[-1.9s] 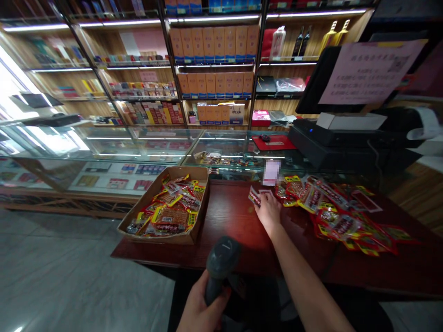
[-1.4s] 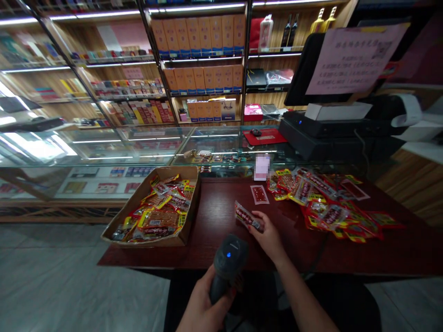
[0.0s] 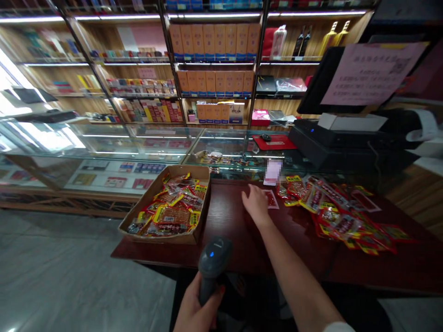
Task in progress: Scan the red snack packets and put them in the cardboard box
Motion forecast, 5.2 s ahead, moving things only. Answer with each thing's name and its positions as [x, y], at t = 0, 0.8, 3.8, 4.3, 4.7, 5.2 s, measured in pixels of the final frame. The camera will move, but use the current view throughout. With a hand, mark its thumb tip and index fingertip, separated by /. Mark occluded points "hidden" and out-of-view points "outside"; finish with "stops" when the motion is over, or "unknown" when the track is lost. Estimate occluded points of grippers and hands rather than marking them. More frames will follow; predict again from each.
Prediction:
gray handheld barcode scanner: [214, 259] [236, 259] [228, 260] [233, 262] [244, 264] [250, 264]
small red snack packet: [270, 198] [263, 235] hidden hidden hidden hidden
clear and dark red snack packet: [314, 197] [314, 197] hidden [267, 230] [267, 226] [264, 227]
left hand: [227, 283]/[221, 280] [245, 286]/[240, 281] [230, 299]/[235, 266] [234, 302]/[239, 267] [247, 298]/[251, 274] [257, 296]/[256, 278]
right hand: [241, 193]/[245, 185] [274, 245]/[258, 230] unknown

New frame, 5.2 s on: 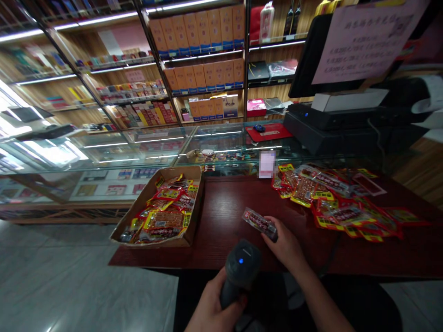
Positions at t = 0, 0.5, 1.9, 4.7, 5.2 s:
gray handheld barcode scanner: [242, 266] [248, 266] [201, 259] hidden [229, 264]
clear and dark red snack packet: [260, 223] [261, 225] [165, 210] hidden hidden
left hand: [248, 300]/[248, 279] [252, 304]/[253, 280] [210, 283]/[208, 283] unknown
right hand: [267, 233]/[265, 219] [267, 233]/[265, 220] [194, 205]/[197, 191] [270, 189]/[282, 177] [281, 212]/[288, 206]

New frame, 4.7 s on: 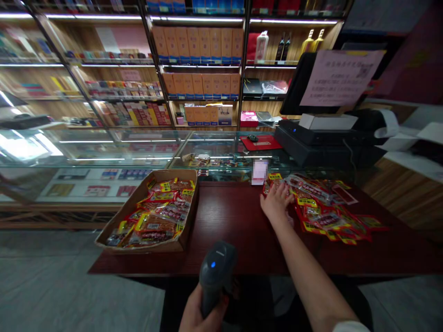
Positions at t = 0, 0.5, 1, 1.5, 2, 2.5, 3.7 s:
gray handheld barcode scanner: hidden [225, 266] [229, 266] [233, 263] [234, 263] [235, 263] [209, 261]
clear and dark red snack packet: hidden [276, 208] [268, 218] [261, 223] [260, 224] [260, 224] [161, 199]
right hand: [261, 195]/[273, 185] [271, 218]/[277, 212] [272, 225]/[270, 214] [270, 228]/[266, 217] [270, 228]/[265, 216] [270, 229]/[265, 217] [237, 192]/[242, 182]

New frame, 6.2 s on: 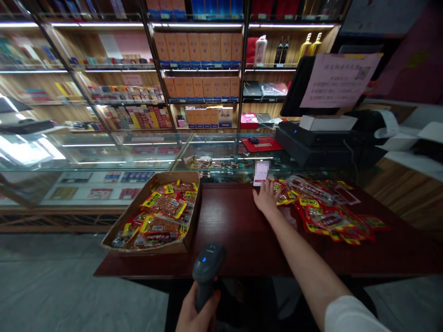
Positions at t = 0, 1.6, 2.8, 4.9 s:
gray handheld barcode scanner: [208, 266] [245, 280] [222, 265] [233, 263]
small red snack packet: hidden [264, 229] [182, 187] [182, 187]
clear and dark red snack packet: hidden [271, 189] [271, 209] [259, 227]
left hand: [220, 287]/[217, 282] [241, 316]/[250, 290] [235, 289]/[229, 289] [245, 284]/[238, 287]
right hand: [256, 190]/[263, 182] [274, 227]/[264, 213] [267, 221]/[268, 214] [258, 233]/[256, 225]

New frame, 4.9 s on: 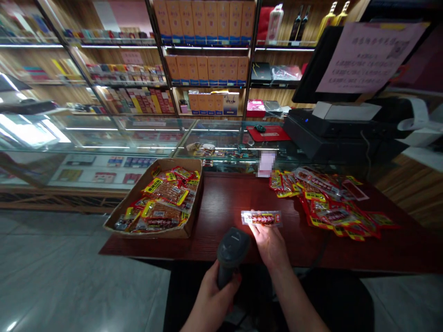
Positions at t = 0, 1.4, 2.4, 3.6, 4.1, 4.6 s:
gray handheld barcode scanner: [233, 251] [220, 254] [248, 250] [258, 236] [265, 227] [243, 239]
clear and dark red snack packet: [261, 218] [173, 173] stops
small red snack packet: hidden [273, 194] [269, 204] [267, 204] [266, 203] [263, 201]
left hand: [245, 272]/[237, 274] [234, 278]/[228, 277] [255, 277]/[253, 268] [268, 259]/[261, 256] [274, 246]/[268, 244] [253, 261]/[248, 255]
right hand: [259, 223]/[258, 215] [269, 204]/[270, 199] [271, 214]/[274, 202] [268, 215]/[274, 202] [267, 218]/[273, 201] [262, 208]/[265, 195]

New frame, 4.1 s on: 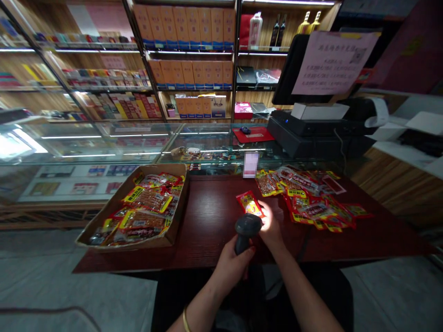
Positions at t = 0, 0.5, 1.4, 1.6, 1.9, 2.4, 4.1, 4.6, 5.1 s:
gray handheld barcode scanner: [247, 229] [227, 243] [203, 254] [214, 257] [222, 260] [233, 260] hidden hidden [238, 250]
small red snack packet: [250, 205] [246, 203] [155, 180] [155, 180] [155, 180] [155, 180] hidden hidden hidden
yellow-ended snack packet: [267, 184] [267, 184] [263, 190] [251, 211] [253, 211] [246, 215] [251, 207] [250, 215] [252, 215]
left hand: [256, 248]/[251, 246] [235, 265]/[232, 260] [212, 273]/[212, 271] [224, 282]/[220, 278] [231, 291]/[227, 287] [236, 292]/[234, 274] unknown
right hand: [252, 219]/[258, 202] [245, 210]/[250, 196] [255, 202]/[259, 194] [254, 219]/[260, 208] [254, 219]/[260, 206] [254, 223]/[258, 205] [250, 219]/[251, 209] [257, 222]/[260, 216] [258, 223]/[259, 215]

